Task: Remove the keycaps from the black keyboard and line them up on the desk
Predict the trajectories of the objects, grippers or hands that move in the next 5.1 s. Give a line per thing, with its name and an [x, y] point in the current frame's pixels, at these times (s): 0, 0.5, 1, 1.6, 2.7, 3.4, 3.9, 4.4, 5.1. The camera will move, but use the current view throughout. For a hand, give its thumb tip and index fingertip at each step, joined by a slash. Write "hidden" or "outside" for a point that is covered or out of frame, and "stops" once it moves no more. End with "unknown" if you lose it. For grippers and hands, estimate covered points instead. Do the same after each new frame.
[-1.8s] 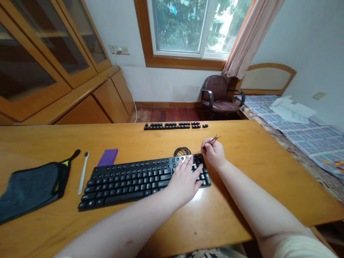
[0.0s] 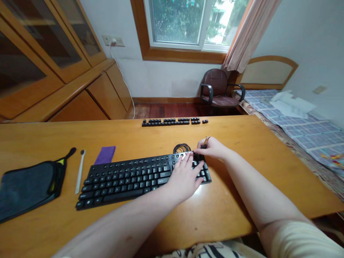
wire keycap puller with dark handle: [205, 143] [205, 153] [206, 151] [206, 150] [204, 141] [205, 141] [204, 145] [207, 153] [197, 154]
small black keycap: [198, 156] [198, 156] [198, 156] [198, 156] [197, 154] [190, 152] [189, 152] [191, 154] [188, 153]
right hand: [194, 152]/[198, 155] [201, 161]/[198, 160] [203, 157]/[199, 159] [202, 156]/[199, 158] [198, 148]/[199, 151] [195, 148]/[196, 152] [193, 152]/[192, 156] [197, 161]/[194, 162] [188, 157]/[184, 150]

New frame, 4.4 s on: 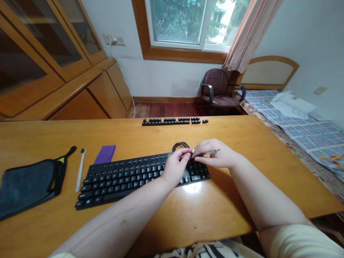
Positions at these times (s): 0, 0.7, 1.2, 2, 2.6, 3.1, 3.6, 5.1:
wire keycap puller with dark handle: [206, 153] [197, 153] [217, 124] [215, 122] [213, 121] [215, 119] [211, 119] [207, 121]
small black keycap: [191, 153] [187, 152] [215, 125] [211, 121] [209, 121] [209, 121] [209, 121] hidden
left hand: [190, 154]/[192, 151] [183, 149]/[184, 145] [184, 152]/[186, 147] [184, 155]/[187, 150] stops
right hand: [197, 160]/[193, 161] [187, 156]/[184, 150] [215, 126]/[215, 124] [212, 122]/[212, 121] [210, 122]/[210, 119] [212, 118]/[212, 117] [205, 123]/[207, 118] [203, 122]/[204, 119]

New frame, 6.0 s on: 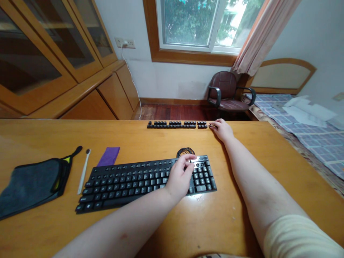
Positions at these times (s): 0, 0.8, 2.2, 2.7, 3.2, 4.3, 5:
wire keycap puller with dark handle: [214, 126] [223, 125] [224, 150] [219, 152] [214, 157] [213, 160] [216, 156]
left hand: [192, 164]/[195, 158] [192, 164]/[195, 158] [210, 191]/[210, 170] stops
right hand: [211, 127]/[211, 124] [221, 125]/[219, 123] [215, 153]/[215, 158] [210, 156]/[212, 160] [205, 159]/[208, 161] [204, 160]/[207, 162] [208, 157]/[208, 160]

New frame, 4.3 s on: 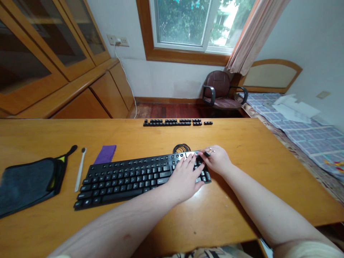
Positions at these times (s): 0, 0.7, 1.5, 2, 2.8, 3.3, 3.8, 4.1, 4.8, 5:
wire keycap puller with dark handle: [207, 154] [210, 150] [211, 155] [211, 156] [211, 159] [208, 168] [213, 155] [207, 163] [221, 127] [221, 123]
small black keycap: [202, 158] [203, 158] [194, 163] [192, 159] [192, 159] [191, 158] [188, 157] [193, 161] [217, 127] [216, 123]
left hand: [205, 183]/[205, 163] [204, 183]/[205, 164] [198, 167]/[199, 161] [194, 163]/[197, 156] [193, 160]/[198, 157] [192, 159]/[195, 155] [191, 157]/[193, 155] [193, 160]/[195, 157] [190, 160]/[193, 155] [190, 160]/[193, 155]
right hand: [199, 155]/[201, 157] [202, 151]/[202, 155] [198, 160]/[199, 161] [203, 159]/[201, 158] [201, 164]/[198, 162] [200, 172]/[196, 168] [207, 156]/[202, 157] [196, 166]/[194, 159] [217, 129]/[218, 127] [216, 125]/[217, 123]

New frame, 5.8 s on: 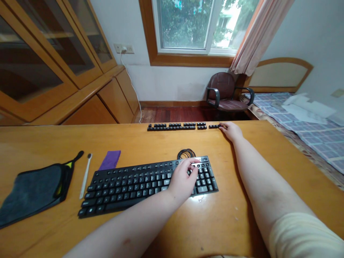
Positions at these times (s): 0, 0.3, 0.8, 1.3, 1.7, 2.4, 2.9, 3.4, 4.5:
wire keycap puller with dark handle: [224, 127] [224, 127] [235, 129] [220, 156] [218, 155] [216, 155] [214, 158] [217, 158] [213, 160]
left hand: [194, 168]/[199, 162] [194, 168]/[199, 163] [204, 178]/[209, 174] [211, 198]/[215, 177] unknown
right hand: [220, 128]/[220, 125] [220, 127]/[220, 125] [232, 126]/[229, 128] [222, 152]/[215, 158] [217, 149]/[214, 156] [215, 150]/[212, 156] [209, 156]/[211, 161] [206, 158]/[211, 162] [207, 160]/[210, 167]

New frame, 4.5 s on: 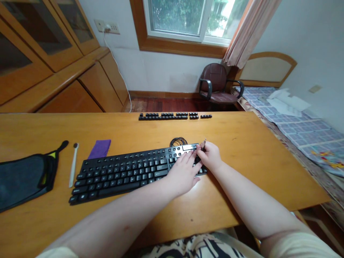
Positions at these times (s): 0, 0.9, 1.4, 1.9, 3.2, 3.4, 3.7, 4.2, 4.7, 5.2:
wire keycap puller with dark handle: [203, 146] [211, 147] [217, 145] [210, 144] [216, 123] [218, 120] [217, 120] [222, 122] [218, 120] [217, 120]
long black keycap: [201, 158] [201, 158] [202, 156] [202, 152] [214, 125] [215, 122] [213, 121] stops
left hand: [200, 180]/[204, 160] [201, 180]/[205, 160] [201, 178]/[206, 160] [200, 177]/[204, 158] [198, 171]/[200, 154] [198, 172]/[201, 154] [199, 172]/[201, 156] stops
right hand: [197, 147]/[200, 153] [203, 145]/[206, 154] [207, 144]/[207, 151] [203, 151]/[203, 152] [214, 124]/[214, 126] [215, 120]/[216, 124] [214, 120]/[215, 124] [214, 123]/[217, 125] [212, 122]/[215, 124] [212, 121]/[214, 123]

